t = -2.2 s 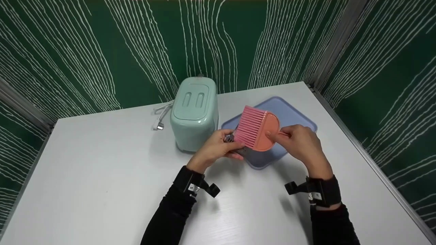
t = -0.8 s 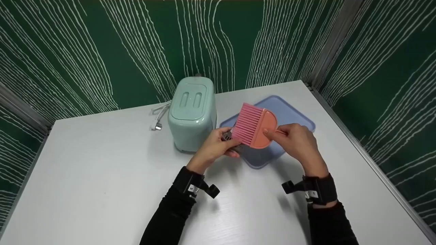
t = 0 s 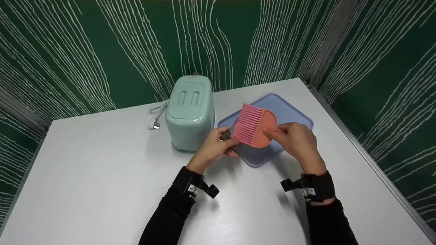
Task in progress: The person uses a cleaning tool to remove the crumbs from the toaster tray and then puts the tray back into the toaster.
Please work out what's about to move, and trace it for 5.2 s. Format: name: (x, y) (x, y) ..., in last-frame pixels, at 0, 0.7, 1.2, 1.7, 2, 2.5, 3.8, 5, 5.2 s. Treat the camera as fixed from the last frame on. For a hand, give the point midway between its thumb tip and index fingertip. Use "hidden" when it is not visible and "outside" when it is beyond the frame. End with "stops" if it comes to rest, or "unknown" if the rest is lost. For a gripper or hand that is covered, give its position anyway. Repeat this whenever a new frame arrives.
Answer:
pink and orange hand brush: (258, 128) (265, 127) (267, 124) (267, 123) (270, 123) (273, 123) (290, 115) (265, 129) (265, 129)
metal toaster crumb tray: (229, 135) (235, 133) (237, 131) (238, 132) (241, 132) (243, 133) (244, 131) (237, 134) (239, 133)
right hand: (282, 135) (286, 135) (288, 134) (289, 133) (292, 133) (294, 131) (307, 121) (288, 135) (288, 135)

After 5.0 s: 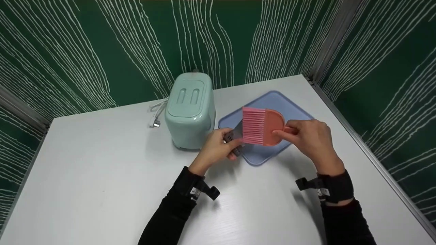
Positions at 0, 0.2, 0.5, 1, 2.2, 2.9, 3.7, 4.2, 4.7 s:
pink and orange hand brush: (266, 127) (266, 127) (270, 124) (278, 120) (282, 110) (279, 111) (281, 115) stops
metal toaster crumb tray: (238, 133) (239, 132) (242, 130) (244, 131) (247, 133) (247, 132) stops
right hand: (289, 134) (290, 133) (294, 132) (299, 127) (302, 119) (300, 122) (302, 123) (305, 120) (303, 123)

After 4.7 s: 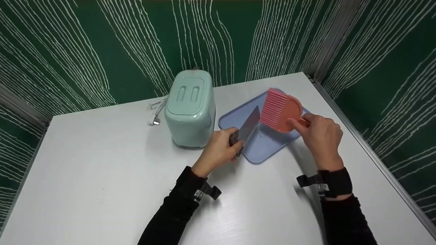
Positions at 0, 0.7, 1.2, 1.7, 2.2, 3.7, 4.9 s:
pink and orange hand brush: (283, 112) (282, 119) (288, 131) (274, 153) (269, 154) (276, 137) (278, 127)
right hand: (304, 121) (303, 128) (313, 140) (301, 155) (297, 155) (301, 143) (300, 136)

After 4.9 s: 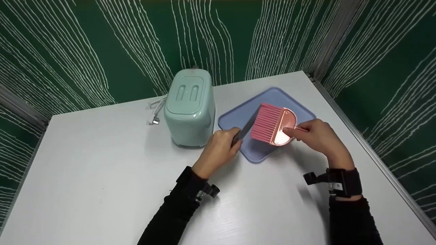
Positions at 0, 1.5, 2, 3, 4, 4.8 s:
pink and orange hand brush: (277, 126) (276, 133) (277, 134) (278, 134) (274, 140) (271, 138)
right hand: (300, 135) (299, 140) (297, 139) (298, 140) (299, 145) (295, 145)

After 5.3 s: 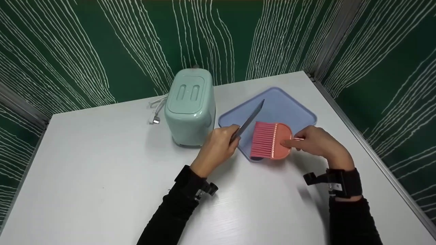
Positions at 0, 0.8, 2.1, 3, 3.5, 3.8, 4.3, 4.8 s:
pink and orange hand brush: (275, 141) (281, 107) (289, 110) (293, 109) (300, 107) (308, 105) (326, 102) (336, 108)
right hand: (300, 146) (303, 121) (307, 122) (311, 122) (319, 122) (326, 121) (340, 116) (347, 122)

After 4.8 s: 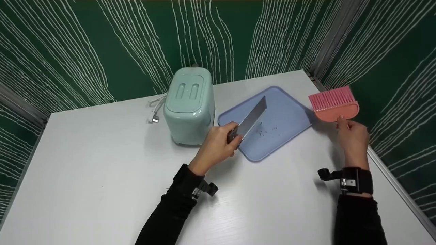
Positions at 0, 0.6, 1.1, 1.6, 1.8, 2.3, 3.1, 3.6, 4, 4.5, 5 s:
pink and orange hand brush: (336, 107) (327, 117) (323, 120) stops
metal toaster crumb tray: (251, 118) (252, 119) (252, 119) (252, 119) (252, 120) (252, 120) (251, 119) (252, 121) (246, 121) (229, 137) (207, 159)
left hand: (249, 137) (249, 137) (249, 137) (249, 138) (249, 138) (249, 137) (249, 136) (252, 135) (246, 137) (230, 150) (206, 172)
right hand: (346, 121) (337, 128) (332, 132) unknown

